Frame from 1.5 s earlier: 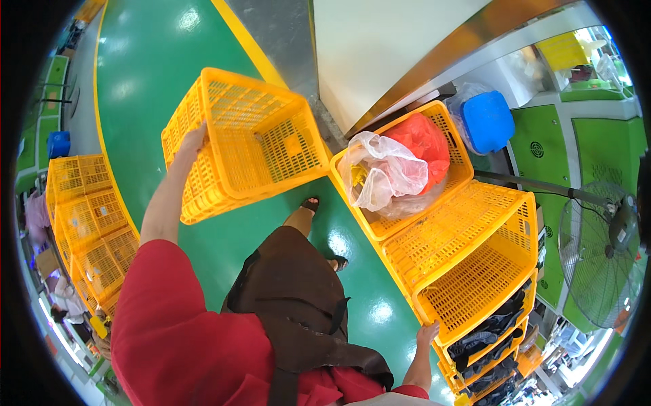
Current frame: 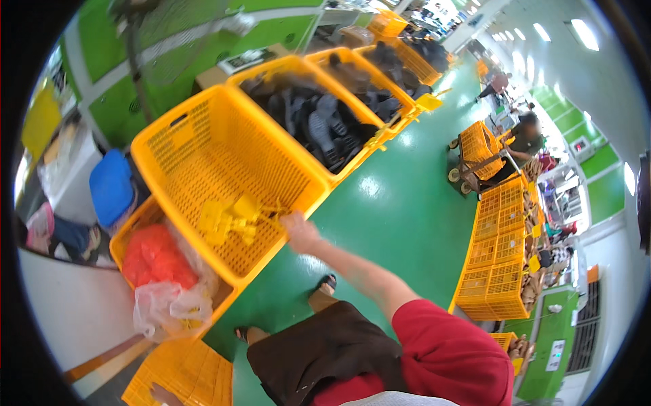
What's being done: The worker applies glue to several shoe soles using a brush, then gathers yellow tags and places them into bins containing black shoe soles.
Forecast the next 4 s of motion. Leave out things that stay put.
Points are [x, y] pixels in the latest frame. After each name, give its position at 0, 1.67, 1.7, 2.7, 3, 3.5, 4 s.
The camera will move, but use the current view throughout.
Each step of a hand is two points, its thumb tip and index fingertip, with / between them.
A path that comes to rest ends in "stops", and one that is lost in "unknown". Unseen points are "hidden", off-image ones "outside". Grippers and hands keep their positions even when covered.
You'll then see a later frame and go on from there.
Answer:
empty yellow plastic crate: [183, 378] [245, 328] [245, 328] [245, 328] [245, 328] hidden hidden
left hand: [146, 376]/[146, 378] [449, 149]/[445, 150] [449, 147]/[445, 148] [412, 88]/[407, 90] [394, 82]/[392, 85] [375, 71]/[371, 73] [340, 48]/[338, 51]
right hand: [294, 237]/[284, 218] [480, 120]/[476, 118] [480, 113]/[477, 110] [466, 44]/[464, 45] [452, 33]/[452, 35] [406, 32]/[404, 33] [373, 19]/[368, 20]

